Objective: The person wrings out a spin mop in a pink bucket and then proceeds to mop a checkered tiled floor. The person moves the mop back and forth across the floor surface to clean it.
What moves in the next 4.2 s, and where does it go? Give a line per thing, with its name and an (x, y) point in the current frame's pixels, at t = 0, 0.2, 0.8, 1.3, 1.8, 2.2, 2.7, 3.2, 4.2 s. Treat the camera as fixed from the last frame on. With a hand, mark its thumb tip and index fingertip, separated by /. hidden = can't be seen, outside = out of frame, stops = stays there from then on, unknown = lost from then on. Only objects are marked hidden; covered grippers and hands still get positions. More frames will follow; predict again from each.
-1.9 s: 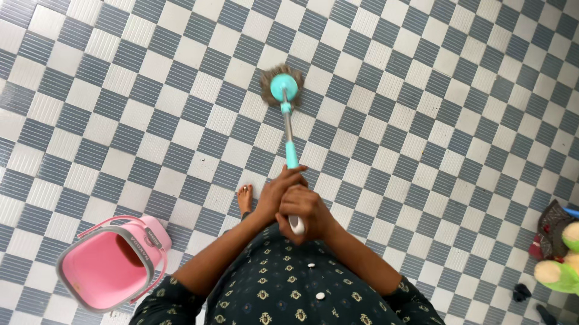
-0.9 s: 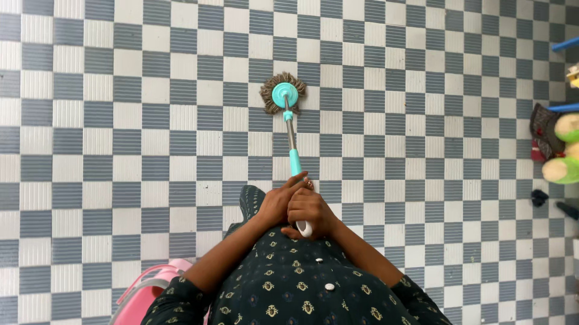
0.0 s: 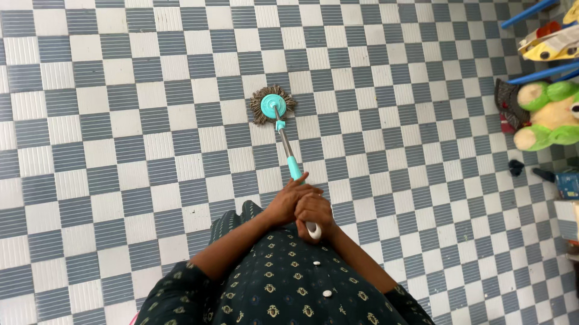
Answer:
turquoise spin mop: (286, 145) (292, 105) (316, 130) (322, 79) (336, 125) (345, 84) (358, 125) (366, 88) (381, 102)
left hand: (311, 205)/(319, 195) (304, 162)/(313, 151) (331, 190)/(336, 178) (326, 134)/(333, 120) (344, 190)/(348, 182) (339, 145)/(347, 137) (359, 185)/(366, 178) (356, 144)/(365, 134) (361, 155)/(370, 149)
right hand: (299, 216)/(302, 218) (298, 172)/(300, 172) (327, 207)/(332, 207) (325, 139)/(329, 140) (341, 203)/(345, 204) (336, 149)/(338, 148) (351, 204)/(359, 205) (352, 145)/(356, 146) (355, 158)/(359, 159)

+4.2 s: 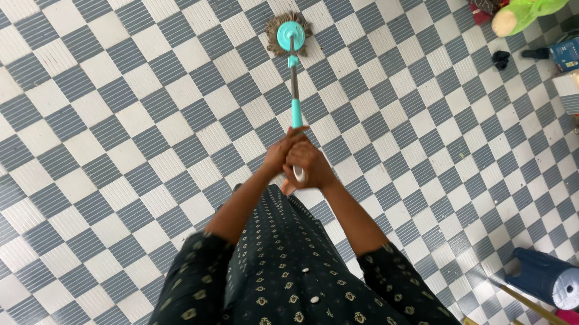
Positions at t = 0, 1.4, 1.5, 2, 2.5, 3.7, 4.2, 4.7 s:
turquoise spin mop: (295, 85) (320, 117) (322, 101) (312, 117) (301, 84) (237, 116) (216, 174) (195, 166)
left hand: (301, 147)/(309, 136) (331, 181)/(340, 166) (329, 164)/(339, 149) (324, 186)/(333, 176) (324, 146)/(330, 137) (272, 165)/(277, 153) (268, 206)/(270, 189) (240, 206)/(244, 196)
right hand: (284, 167)/(289, 166) (320, 192)/(327, 196) (317, 172)/(322, 174) (315, 217)/(326, 217) (317, 164)/(319, 164) (263, 201)/(267, 200) (258, 248)/(263, 251) (218, 255)/(221, 254)

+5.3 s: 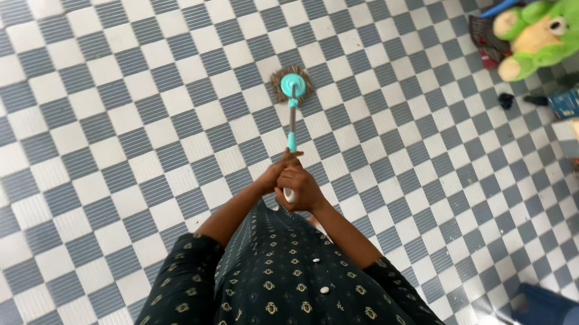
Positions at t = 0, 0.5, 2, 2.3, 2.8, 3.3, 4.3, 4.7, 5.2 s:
turquoise spin mop: (292, 121) (343, 156) (397, 103) (409, 139) (417, 116) (422, 152) (367, 143) (283, 163) (185, 242)
left hand: (298, 174)/(304, 165) (342, 209)/(350, 199) (378, 156)/(386, 149) (395, 195)/(401, 189) (390, 166)/(397, 157) (397, 207)/(404, 202) (351, 196)/(357, 182) (304, 203)/(303, 190) (241, 243)/(236, 236)
right hand: (279, 191)/(284, 190) (333, 229)/(340, 229) (384, 160)/(389, 161) (400, 208)/(405, 206) (395, 171)/(402, 172) (411, 221)/(418, 223) (360, 216)/(366, 216) (305, 242)/(309, 240) (254, 297)/(253, 293)

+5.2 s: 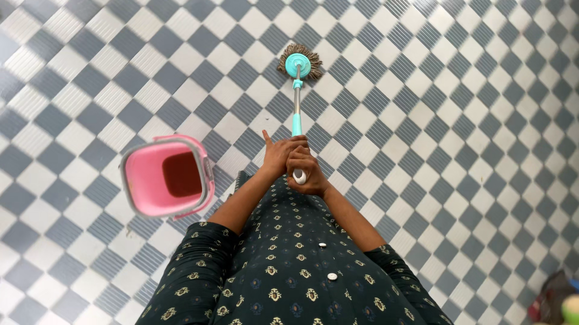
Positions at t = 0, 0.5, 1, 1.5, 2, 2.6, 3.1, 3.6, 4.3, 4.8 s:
turquoise spin mop: (297, 102) (244, 124) (238, 129) (230, 118) (248, 117) (265, 131) (291, 89) (300, 129) (323, 130) (351, 136)
left hand: (299, 154)/(302, 147) (282, 165)/(284, 153) (288, 148)/(281, 133) (275, 162)/(275, 151) (279, 166)/(284, 158) (285, 186)/(292, 174) (299, 152)/(304, 147) (304, 193)/(316, 184) (312, 190)/(321, 185) (324, 191)/(332, 188)
right hand: (290, 179)/(295, 175) (278, 198)/(287, 194) (283, 164)/(288, 169) (264, 185)/(267, 184) (264, 185)/(266, 185) (263, 208)/(269, 206) (279, 163)/(282, 163) (288, 209)/(293, 209) (293, 205)/(298, 207) (309, 200)/(313, 202)

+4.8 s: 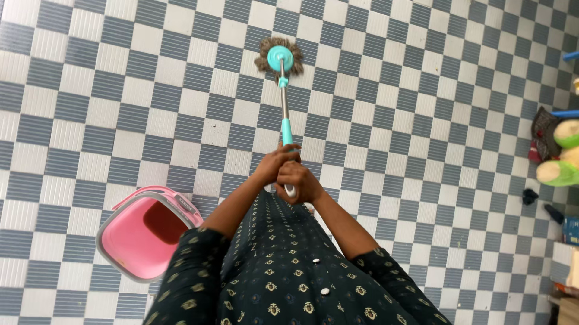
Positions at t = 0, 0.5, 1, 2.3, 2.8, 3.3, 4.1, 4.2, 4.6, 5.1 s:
turquoise spin mop: (285, 104) (311, 147) (326, 108) (374, 169) (389, 140) (403, 188) (428, 197) (429, 195) (441, 167) (450, 209)
left hand: (292, 166)/(299, 160) (320, 206)/(327, 196) (323, 168)/(332, 161) (356, 223)/(363, 218) (361, 191)/(369, 187) (375, 239)/(385, 233) (393, 244)/(401, 241) (389, 241)/(398, 237) (401, 203)/(405, 203) (404, 251)/(415, 247)
right hand: (278, 186)/(283, 186) (308, 234)/(317, 233) (317, 182)/(320, 183) (349, 251)/(356, 251) (358, 204)/(363, 206) (378, 263)/(385, 263) (396, 264)/(402, 264) (400, 259)/(408, 261) (399, 215)/(404, 218) (422, 263)/(428, 269)

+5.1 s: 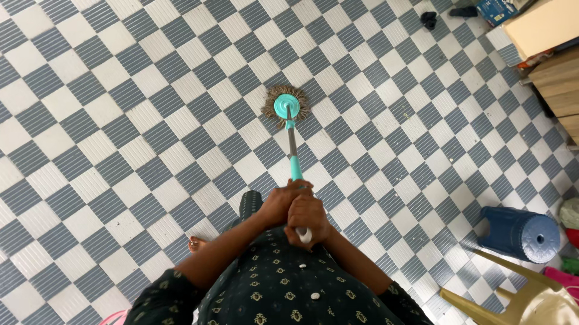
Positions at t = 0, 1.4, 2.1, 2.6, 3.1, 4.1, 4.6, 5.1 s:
turquoise spin mop: (292, 144) (302, 148) (265, 148) (230, 222) (216, 181) (163, 237) (140, 251) (126, 290)
left hand: (303, 205)/(308, 193) (297, 209)/(305, 207) (276, 194)/(283, 184) (259, 282)/(265, 275) (240, 233)/(248, 221) (223, 264)/(225, 251) (208, 263)/(206, 245) (211, 290)/(206, 270)
right hand: (287, 224)/(293, 225) (281, 239)/(287, 239) (257, 225)/(263, 225) outside (219, 276)/(222, 275) outside (168, 324)/outside outside

